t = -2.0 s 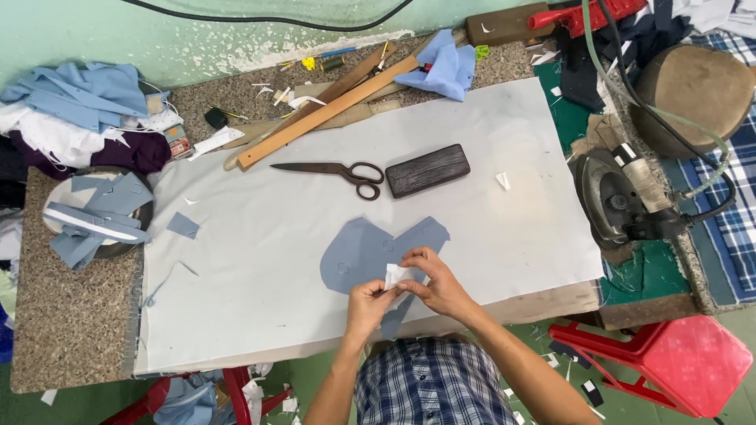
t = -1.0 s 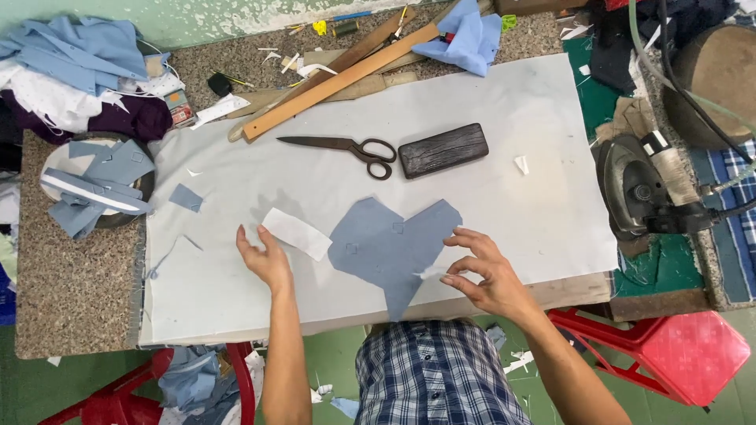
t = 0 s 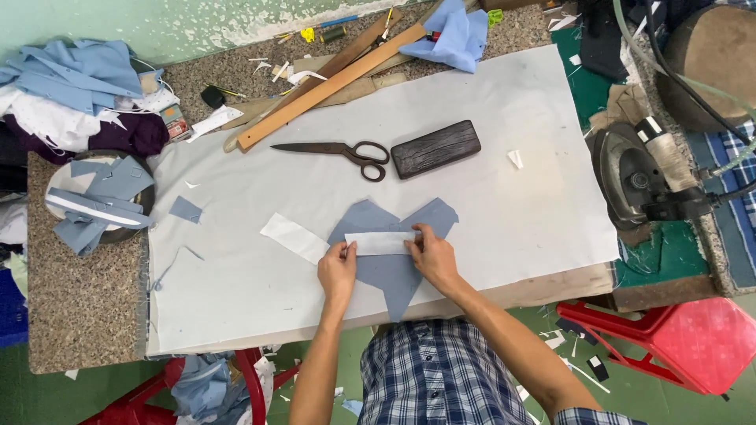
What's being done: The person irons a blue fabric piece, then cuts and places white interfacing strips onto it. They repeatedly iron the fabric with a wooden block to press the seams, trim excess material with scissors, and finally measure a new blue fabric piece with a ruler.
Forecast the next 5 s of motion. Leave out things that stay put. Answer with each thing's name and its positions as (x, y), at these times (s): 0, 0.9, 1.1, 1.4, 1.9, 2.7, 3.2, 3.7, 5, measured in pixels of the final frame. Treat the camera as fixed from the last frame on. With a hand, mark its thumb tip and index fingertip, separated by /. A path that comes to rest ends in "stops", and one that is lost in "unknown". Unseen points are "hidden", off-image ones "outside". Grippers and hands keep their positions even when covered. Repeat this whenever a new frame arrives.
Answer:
steam iron: (644, 175) (640, 173) (641, 175) (648, 187) (545, 221) (552, 228) stops
left hand: (353, 245)/(349, 248) (351, 268)/(335, 261) (361, 280)/(345, 271) (382, 288)/(365, 266) (399, 272)/(386, 241) (400, 267)/(388, 239) (399, 265)/(388, 237) (385, 259)/(377, 239) (388, 261)/(373, 235)
right hand: (409, 243)/(414, 229) (631, 164)/(679, 134) (643, 161)/(670, 152) (649, 172)/(686, 169) (533, 219)/(555, 185) (462, 235)/(462, 240) (435, 239)/(438, 244) (419, 228)/(421, 222) (432, 240)/(449, 219)

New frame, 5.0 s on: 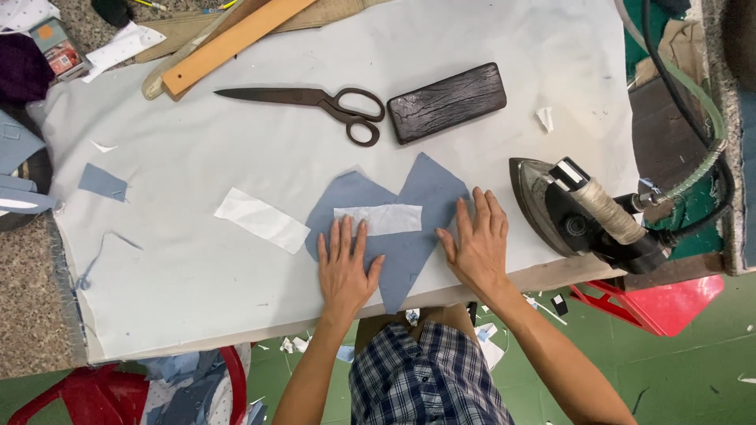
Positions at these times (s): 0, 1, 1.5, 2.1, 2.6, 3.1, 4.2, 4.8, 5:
white interfacing strip: (262, 220) (258, 220) (376, 258) stops
left hand: (384, 253)/(365, 221) (287, 250)/(285, 247) (435, 274)/(412, 260) (348, 224)/(338, 228) (340, 213)/(330, 214) (343, 207)/(330, 207) (338, 253)/(329, 260) (335, 214)/(322, 211) (340, 209)/(328, 209)
right hand: (438, 229)/(460, 201) (489, 262)/(491, 243) (473, 267)/(475, 249) (403, 244)/(409, 213) (401, 243)/(407, 216) (400, 242)/(409, 214) (409, 255)/(418, 259) (415, 230)/(424, 225) (407, 216)/(418, 210)

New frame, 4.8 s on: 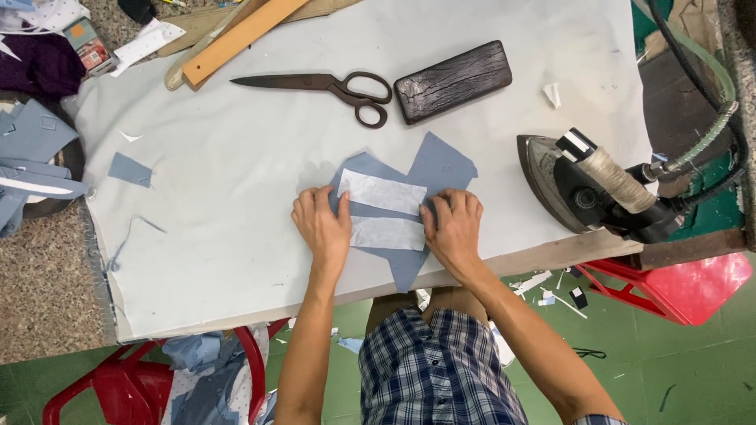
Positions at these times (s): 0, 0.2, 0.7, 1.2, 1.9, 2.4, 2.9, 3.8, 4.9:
steam iron: (591, 189) (591, 189) (591, 189) (591, 189) (591, 189) (591, 189) (585, 182) (584, 186) (412, 233)
left hand: (345, 194)/(333, 191) (350, 190)/(338, 190) (348, 197)/(337, 196) (357, 203)/(346, 197) (394, 261)/(374, 230) (400, 266)/(381, 235) (418, 277)/(396, 244) (431, 246)/(411, 229) (382, 241)/(373, 196)
right hand: (423, 207)/(432, 203) (415, 196)/(427, 190) (421, 198)/(425, 194) (425, 197)/(429, 183) (414, 234)/(427, 231) (458, 226)/(465, 208) (594, 241)/(627, 196) (580, 176)/(590, 150) (400, 211)/(424, 220)

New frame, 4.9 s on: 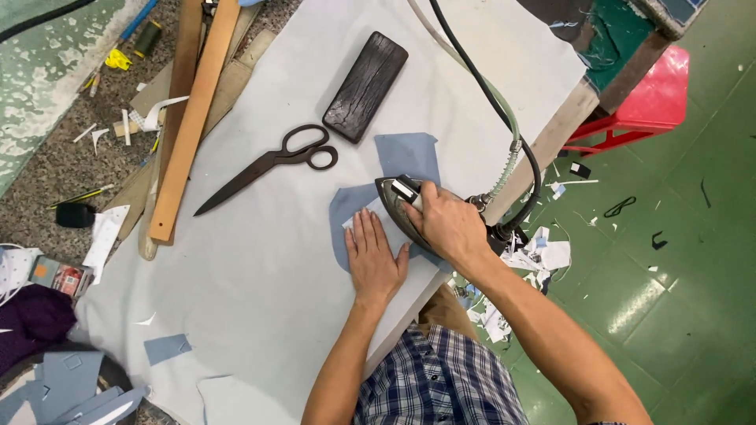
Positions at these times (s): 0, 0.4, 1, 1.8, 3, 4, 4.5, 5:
white interfacing strip: (393, 237) (393, 237) (393, 237) (393, 237) (352, 276) (426, 283) (444, 262) (412, 246)
steam iron: (428, 218) (440, 216) (520, 77) stops
dark wooden block: (365, 87) (365, 87) (365, 87) (418, 196) (320, 297) (298, 301) (301, 311) (301, 311)
left hand: (408, 243)/(375, 214) (408, 245)/(374, 215) (381, 114)/(335, 87) (449, 201)/(415, 211) (326, 317)/(315, 306) (323, 317)/(294, 318) (430, 264)/(433, 265) (393, 255)/(393, 257)
right hand: (407, 209)/(430, 202) (418, 208)/(440, 198) (506, 66)/(517, 36) (520, 71)/(513, 56) (436, 209)/(425, 194) (443, 297)/(445, 292) (473, 256)/(475, 258) (443, 209)/(441, 205)

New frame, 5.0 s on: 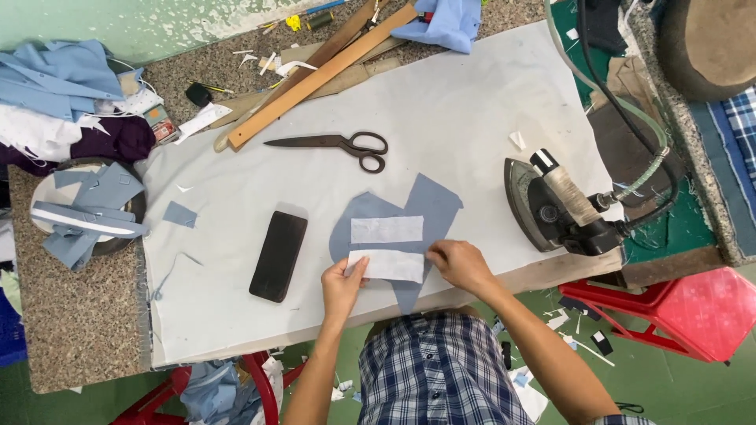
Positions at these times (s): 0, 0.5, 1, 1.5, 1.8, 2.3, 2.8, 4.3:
steam iron: (558, 204) (558, 204) (558, 204) (558, 204) (558, 204) (558, 204) (558, 204) (418, 245)
left hand: (367, 260)/(366, 263) (370, 231)/(358, 232) (367, 231)/(364, 230) (354, 234)/(346, 222) (385, 279)/(372, 255) (393, 279)/(378, 252) (399, 278)/(385, 250) (386, 256)/(373, 225)
right hand: (427, 254)/(430, 252) (409, 234)/(418, 216) (426, 222)/(425, 214) (430, 228)/(430, 222) (406, 263)/(415, 259) (417, 249)/(421, 233) (409, 279)/(411, 246) (395, 228)/(420, 229)

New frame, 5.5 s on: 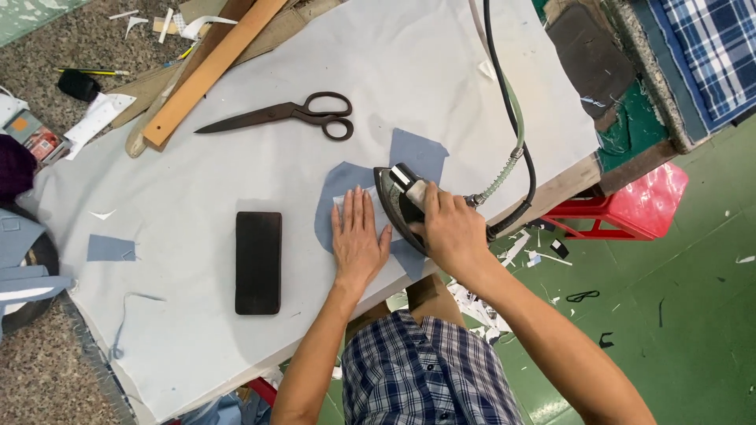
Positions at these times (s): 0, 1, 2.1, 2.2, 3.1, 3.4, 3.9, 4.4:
steam iron: (419, 213) (418, 211) (423, 210) (423, 209) (421, 212) (458, 198) (508, 169) (507, 170)
dark wooden block: (257, 262) (257, 262) (262, 250) (263, 251) (348, 208) (347, 209) (410, 187) (409, 184)
left hand: (391, 224)/(368, 193) (386, 221)/(361, 192) (288, 265)/(247, 244) (284, 272)/(253, 248) (361, 225)/(354, 204) (375, 225)/(356, 203) (435, 197)/(425, 175) (437, 191)/(423, 174)
right hand: (415, 228)/(434, 185) (398, 197)/(422, 198) (402, 196)/(425, 197) (403, 196)/(426, 195) (401, 198)/(422, 197) (439, 185)/(459, 182) (532, 194)/(518, 170) (505, 78)/(510, 67)

